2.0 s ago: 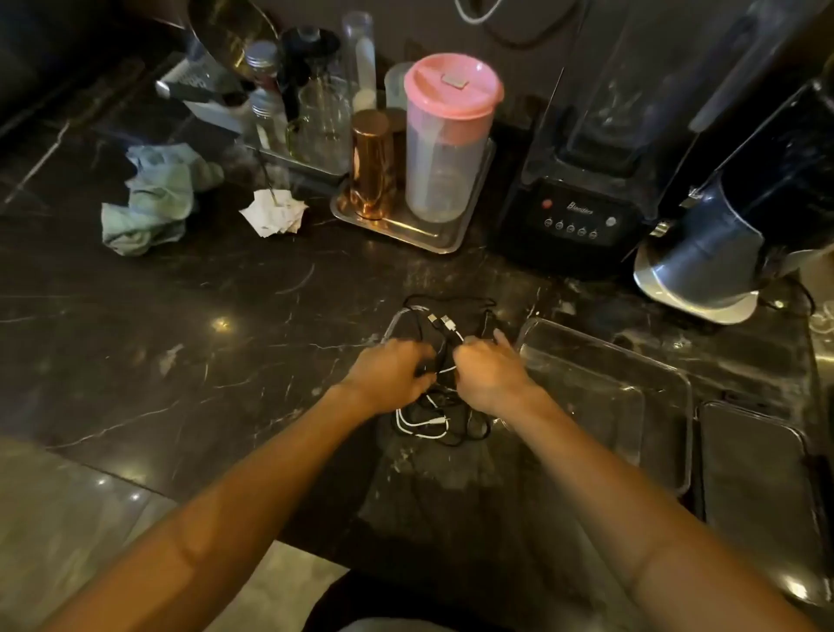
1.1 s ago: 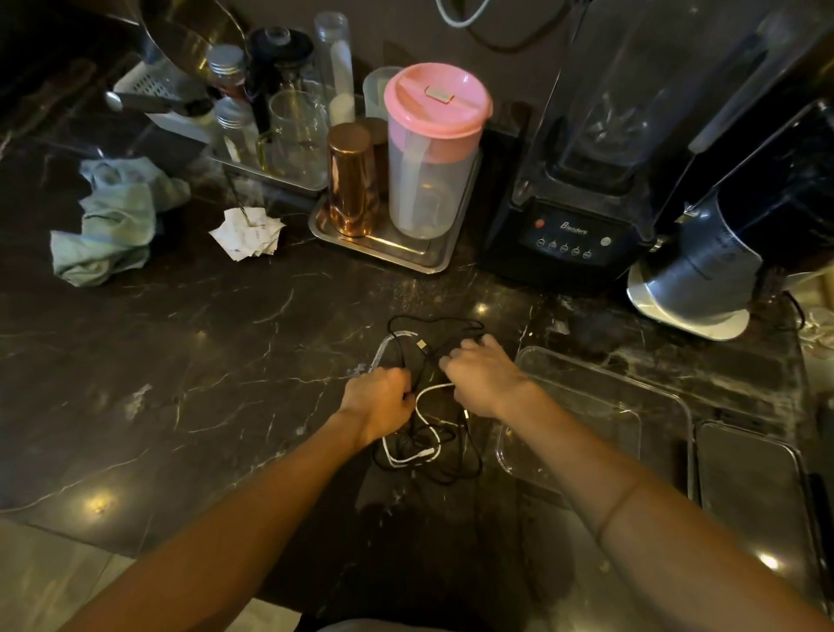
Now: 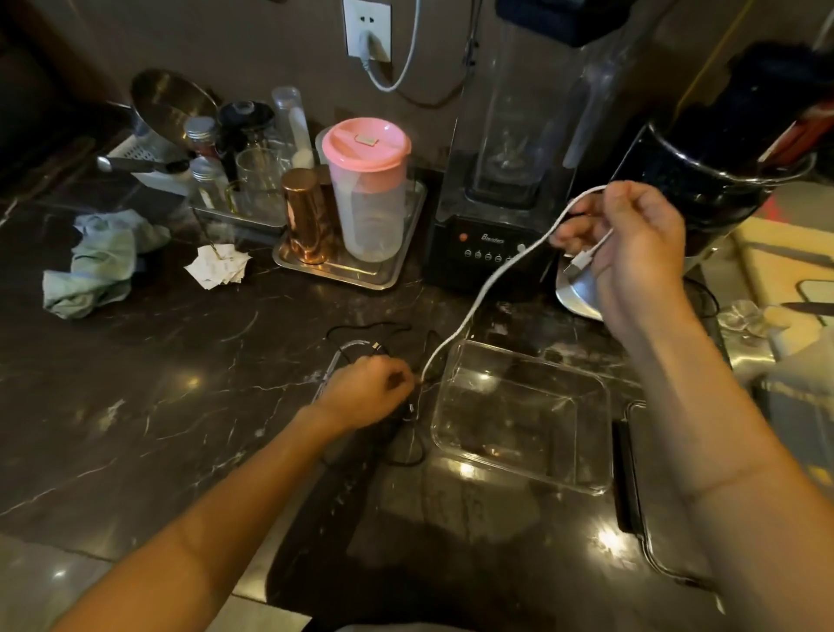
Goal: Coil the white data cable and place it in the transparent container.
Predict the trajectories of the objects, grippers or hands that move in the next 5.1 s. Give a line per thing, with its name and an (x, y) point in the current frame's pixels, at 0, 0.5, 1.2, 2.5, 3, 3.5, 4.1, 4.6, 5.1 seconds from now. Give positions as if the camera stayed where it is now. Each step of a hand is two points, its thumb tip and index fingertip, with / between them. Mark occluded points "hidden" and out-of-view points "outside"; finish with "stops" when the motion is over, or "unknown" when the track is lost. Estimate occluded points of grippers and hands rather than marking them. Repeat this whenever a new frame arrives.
white data cable: (502, 271) (514, 226) (603, 247) (516, 364) (487, 395) (504, 371) (513, 373) (538, 379) (526, 361)
left hand: (411, 384)/(415, 383) (492, 350)/(460, 278) (514, 373)/(504, 340) (535, 367)/(545, 353) (515, 311)/(534, 317) (497, 291)/(516, 299) (519, 304)/(546, 321) (536, 351)/(559, 388) (511, 338)/(535, 353)
right hand: (608, 191)/(590, 194) (613, 169)/(593, 177) (675, 226)/(666, 235) (543, 342)/(551, 338) (497, 402)/(476, 406) (523, 384)/(516, 413) (509, 394)/(504, 422) (531, 347)/(550, 384) (531, 355)/(521, 380)

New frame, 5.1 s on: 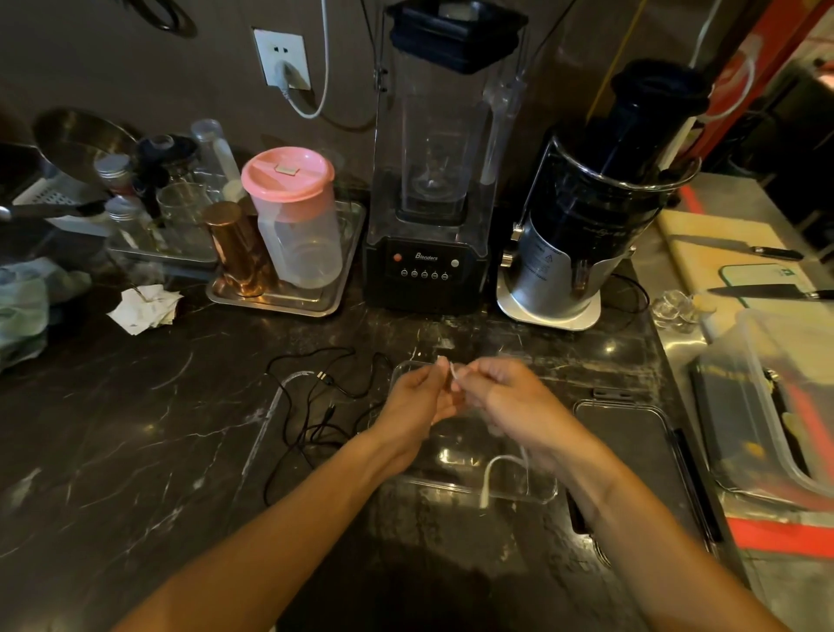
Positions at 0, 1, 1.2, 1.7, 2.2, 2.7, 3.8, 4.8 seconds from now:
white data cable: (456, 381) (467, 388) (450, 391) (454, 387) (454, 392) (456, 394) (471, 434) (477, 439)
left hand: (442, 358)/(468, 369) (461, 379)/(477, 399) (446, 358)/(469, 372) (441, 356)/(451, 373) (445, 359)/(448, 380) (437, 358)/(466, 378) (469, 452)/(467, 432) (465, 440)/(449, 449)
right hand: (457, 375)/(450, 402) (477, 372)/(471, 400) (458, 408)/(440, 431) (459, 406)/(460, 409) (470, 402)/(462, 410) (475, 396)/(454, 413) (481, 421)/(480, 443) (480, 428)/(487, 451)

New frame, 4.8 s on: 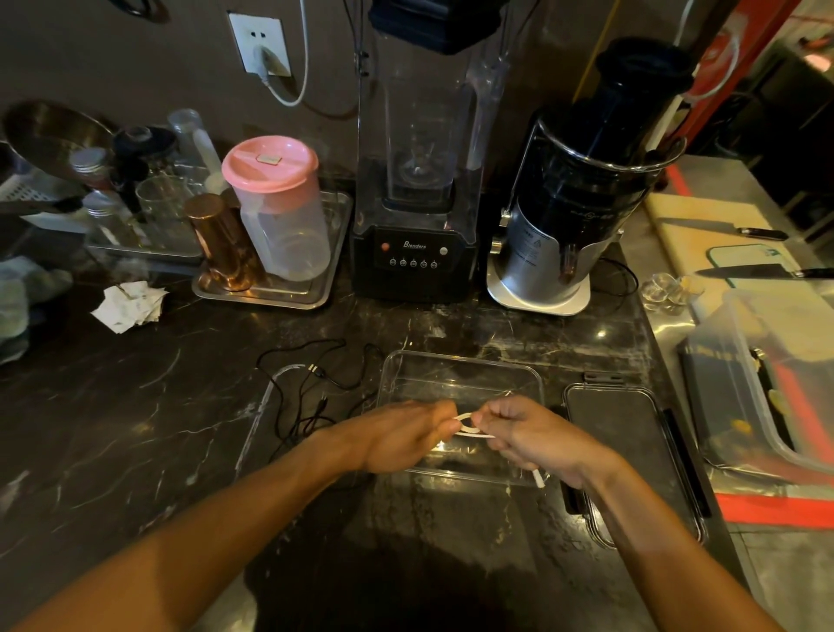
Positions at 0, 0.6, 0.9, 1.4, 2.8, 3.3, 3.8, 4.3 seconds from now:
white data cable: (469, 425) (481, 416) (477, 390) (479, 386) (477, 382) (463, 390) (446, 403) (480, 416)
left hand: (457, 426)/(441, 436) (473, 416)/(461, 436) (467, 392)/(468, 417) (470, 390)/(470, 408) (468, 384)/(472, 401) (454, 384)/(453, 402) (457, 411)/(458, 411) (471, 416)/(488, 427)
right hand: (471, 414)/(479, 437) (462, 384)/(466, 389) (474, 365)/(473, 375) (467, 376)/(465, 394) (473, 382)/(475, 392) (459, 411)/(453, 422) (458, 420)/(456, 424) (470, 391)/(482, 407)

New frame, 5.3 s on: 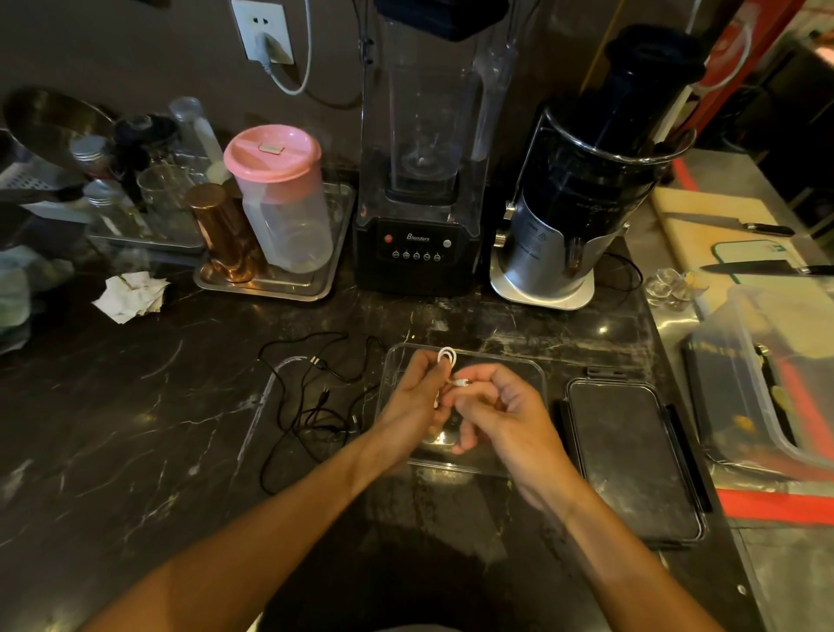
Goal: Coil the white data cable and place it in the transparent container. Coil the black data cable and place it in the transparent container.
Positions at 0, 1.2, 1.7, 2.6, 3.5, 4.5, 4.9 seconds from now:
white data cable: (447, 371) (468, 361) (470, 381) (464, 384) (453, 387) (414, 382) (401, 379)
left hand: (447, 361)/(455, 375) (466, 364)/(470, 363) (465, 380)/(467, 380) (466, 388)/(462, 385) (451, 382)/(454, 390) (425, 400)/(434, 393) (392, 398)/(408, 396)
right hand: (458, 394)/(453, 383) (473, 374)/(468, 372) (468, 392)/(472, 381) (473, 384)/(463, 385) (472, 357)/(465, 363) (415, 388)/(409, 393) (410, 394)/(405, 398)

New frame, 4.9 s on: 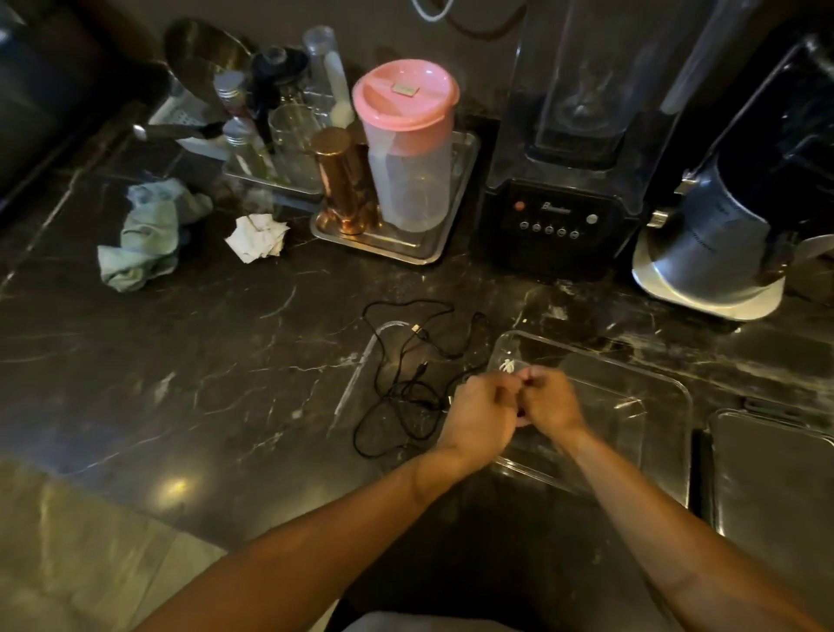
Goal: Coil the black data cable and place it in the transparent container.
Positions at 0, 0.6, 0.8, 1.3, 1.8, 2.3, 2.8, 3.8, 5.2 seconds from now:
white data cable: (507, 367) (509, 394) stops
black data cable: (407, 358) (414, 353) (427, 350) (417, 349) (437, 347) (518, 333) (615, 388) (566, 465) (601, 425)
left hand: (499, 393)/(517, 393) (434, 366)/(435, 359) (432, 349)/(433, 340) (405, 325)/(409, 318) (433, 298)/(455, 304) (503, 364)/(499, 374) (539, 421)/(557, 423) (628, 324)/(635, 370) (616, 287)/(698, 313)
right hand: (515, 386)/(509, 389) (490, 346)/(487, 346) (447, 332)/(447, 332) (425, 352)/(429, 342) (460, 275)/(452, 283) (616, 160)/(595, 176) outside (606, 361)/(592, 365) (601, 419)/(609, 473)

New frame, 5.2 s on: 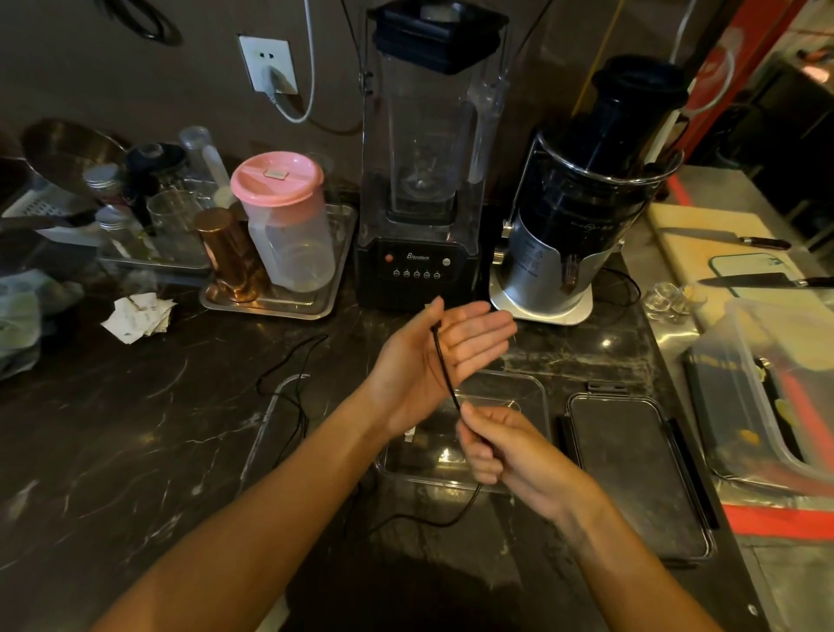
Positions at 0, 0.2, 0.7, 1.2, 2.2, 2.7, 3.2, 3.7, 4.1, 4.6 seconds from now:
black data cable: (459, 410) (461, 407) (493, 392) (452, 359) (446, 358) (379, 332) (220, 307) (82, 302) (97, 286) (289, 307)
left hand: (446, 302)/(499, 311) (470, 325)/(525, 347) (481, 347)/(502, 385) (453, 284)/(495, 296) (455, 302)/(481, 325) (384, 258)/(423, 260) (166, 213)/(207, 205) outside/(42, 194) (77, 224)/(118, 215) (277, 241)/(313, 240)
right hand: (459, 406)/(473, 448) (469, 408)/(488, 431) (480, 350)/(480, 375) (455, 394)/(461, 441) (451, 350)/(433, 372) (390, 415)/(387, 458) (292, 389)/(290, 422) (313, 417)/(341, 430) (318, 444)/(325, 394) (320, 407)/(291, 358)

